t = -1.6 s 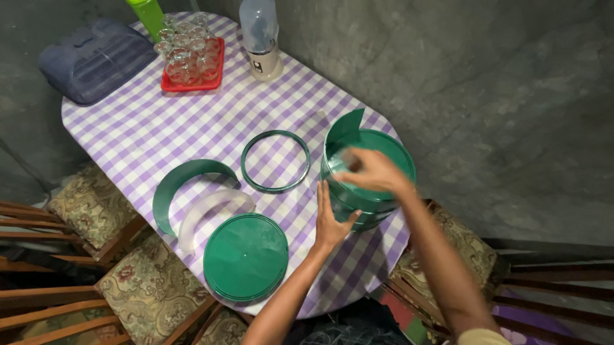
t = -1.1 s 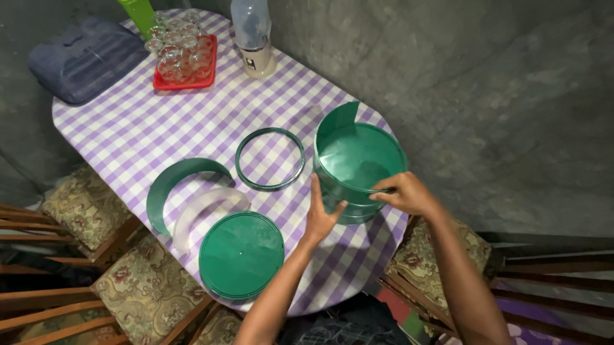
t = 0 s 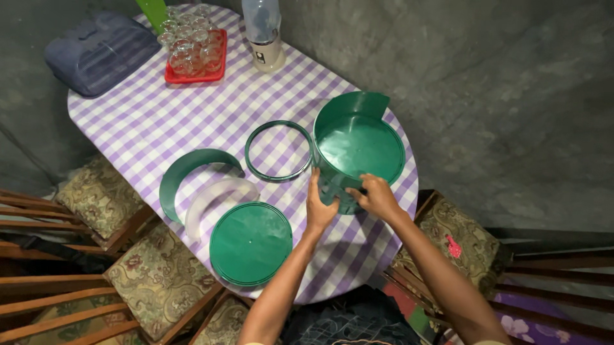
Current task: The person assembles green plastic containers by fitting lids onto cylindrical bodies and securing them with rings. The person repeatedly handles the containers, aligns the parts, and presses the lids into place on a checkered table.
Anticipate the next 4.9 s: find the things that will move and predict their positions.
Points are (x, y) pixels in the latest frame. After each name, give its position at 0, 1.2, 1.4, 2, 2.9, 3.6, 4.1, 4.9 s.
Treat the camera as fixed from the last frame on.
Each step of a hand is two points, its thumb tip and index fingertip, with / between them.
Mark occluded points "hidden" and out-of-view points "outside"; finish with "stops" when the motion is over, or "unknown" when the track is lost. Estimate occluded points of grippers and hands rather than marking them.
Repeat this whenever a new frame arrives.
curved green plastic panel: (323, 117) (318, 129) (314, 127) (307, 122) stops
left hand: (337, 195)/(317, 168) (354, 198)/(314, 180) (345, 196)/(310, 176) (343, 194)/(302, 176) (340, 194)/(304, 176) (340, 195)/(303, 176) (342, 191)/(303, 174) (335, 203)/(305, 175)
right hand: (347, 192)/(359, 191) (334, 195)/(342, 185) (329, 193)/(337, 185) (320, 185)/(324, 183) (319, 189)/(328, 186) (323, 189)/(322, 185) (324, 183)/(323, 177) (317, 183)/(322, 174)

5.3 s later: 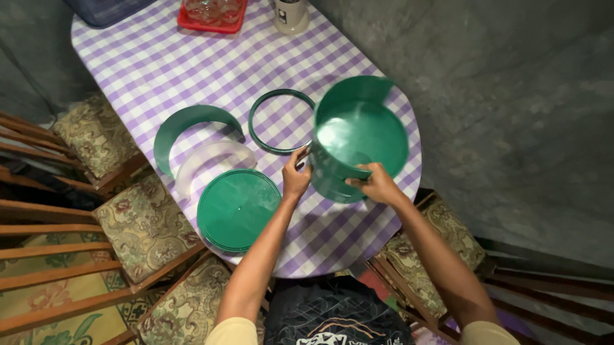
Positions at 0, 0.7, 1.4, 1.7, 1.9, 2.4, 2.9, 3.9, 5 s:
curved green plastic panel: (319, 123) (326, 128) (326, 128) (326, 128) (326, 128) (321, 131) (322, 133) (320, 144) (322, 142)
left hand: (309, 162)/(305, 145) (353, 186)/(318, 149) (353, 189)/(317, 148) (353, 189)/(316, 149) (354, 188)/(316, 149) (366, 195)/(320, 154) (362, 193)/(317, 162) (363, 196)/(319, 164) (307, 161)/(303, 139)
right hand: (346, 183)/(346, 178) (392, 182)/(390, 152) (352, 181)/(360, 175) (351, 181)/(356, 175) (349, 183)/(356, 175) (344, 183)/(355, 175) (345, 189)/(359, 181) (348, 184)/(351, 170) (328, 156)/(329, 135)

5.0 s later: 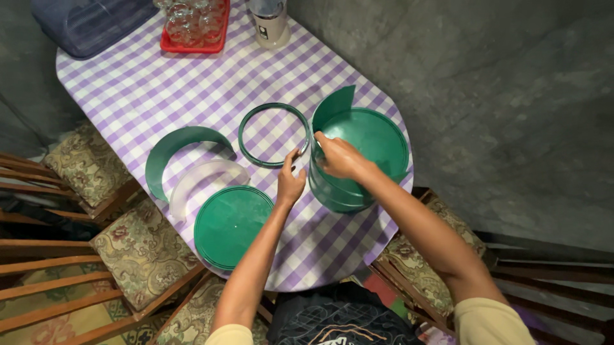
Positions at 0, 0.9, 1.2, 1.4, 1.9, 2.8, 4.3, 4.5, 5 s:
curved green plastic panel: (315, 149) (354, 175) (354, 176) (354, 175) (354, 176) (351, 175) (353, 173) (351, 172) (368, 157)
tall green tiered container: (359, 157) (365, 144) (366, 147) (365, 146) (364, 147) (363, 146) (362, 147) (361, 146) (344, 139)
left hand: (302, 169)/(297, 147) (356, 181)/(319, 148) (353, 183)/(320, 150) (353, 182)/(319, 149) (359, 185)/(316, 151) (356, 183)/(317, 154) (312, 144)/(314, 129) (304, 146)/(307, 134) (306, 169)/(299, 139)
right hand: (322, 162)/(321, 141) (348, 175)/(343, 149) (349, 174)/(340, 155) (349, 173)/(340, 158) (345, 174)/(338, 159) (345, 173)/(340, 162) (321, 145)/(324, 128) (324, 147)/(321, 126) (346, 164)/(332, 154)

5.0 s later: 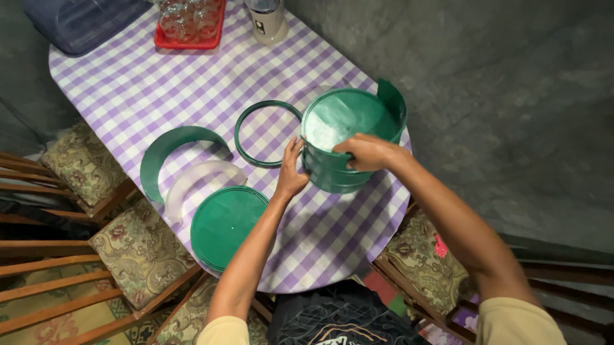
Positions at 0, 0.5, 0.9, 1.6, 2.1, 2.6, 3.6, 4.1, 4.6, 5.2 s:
curved green plastic panel: (374, 159) (377, 163) (379, 163) (389, 166) (396, 174) (306, 172) (153, 210) (133, 140) (147, 132) (149, 131)
tall green tiered container: (348, 138) (351, 136) (351, 137) (354, 134) (355, 135) (359, 130) stops
left hand: (310, 170)/(303, 140) (342, 178)/(310, 136) (345, 177)/(308, 139) (346, 176)/(312, 136) (347, 176)/(312, 136) (293, 199)/(301, 185) (135, 220)/(156, 209) (130, 194)/(132, 192) (133, 174)/(134, 170) (137, 174)/(127, 166)
right hand: (351, 166)/(337, 156) (339, 169)/(340, 156) (339, 173)/(343, 163) (337, 173)/(342, 163) (340, 159)/(345, 146) (300, 128)/(308, 93) (215, 171)/(213, 168) (194, 125)/(198, 122) (204, 123)/(202, 120) (205, 128)/(208, 126)

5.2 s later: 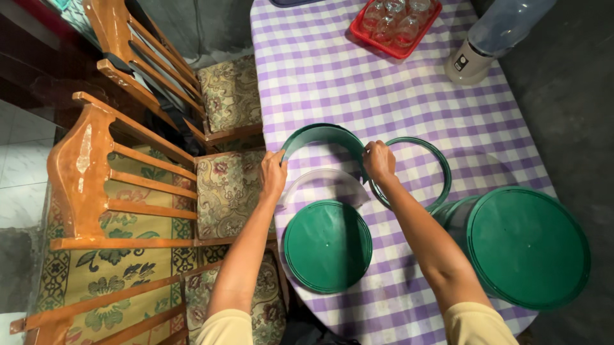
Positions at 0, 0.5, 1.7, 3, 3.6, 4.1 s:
left hand: (286, 162)/(283, 150) (285, 163)/(274, 149) (285, 168)/(274, 150) (290, 161)/(275, 153) (400, 200)/(401, 190) (459, 257)/(463, 241)
right hand: (364, 153)/(367, 151) (360, 156)/(368, 148) (361, 174)/(368, 144) (361, 167)/(373, 163) (408, 232)/(410, 220) (490, 295)/(506, 287)

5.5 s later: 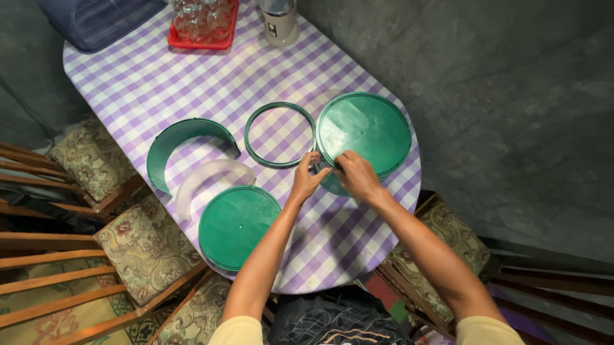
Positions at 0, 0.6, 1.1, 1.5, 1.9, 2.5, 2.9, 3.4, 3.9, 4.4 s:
left hand: (330, 170)/(320, 156) (355, 178)/(355, 174) (348, 170)/(349, 168) (352, 173)/(354, 173) (350, 174)/(350, 175) (351, 170)/(347, 181) (349, 169)/(348, 179) (348, 165)/(347, 176) (340, 166)/(341, 168) (341, 162)/(340, 164)
right hand: (335, 173)/(336, 164) (366, 179)/(366, 165) (355, 171)/(356, 165) (359, 171)/(359, 166) (348, 180)/(358, 167) (350, 178)/(359, 168) (347, 178)/(356, 167) (347, 179)/(356, 166) (355, 177)/(356, 167) (355, 177)/(355, 167)

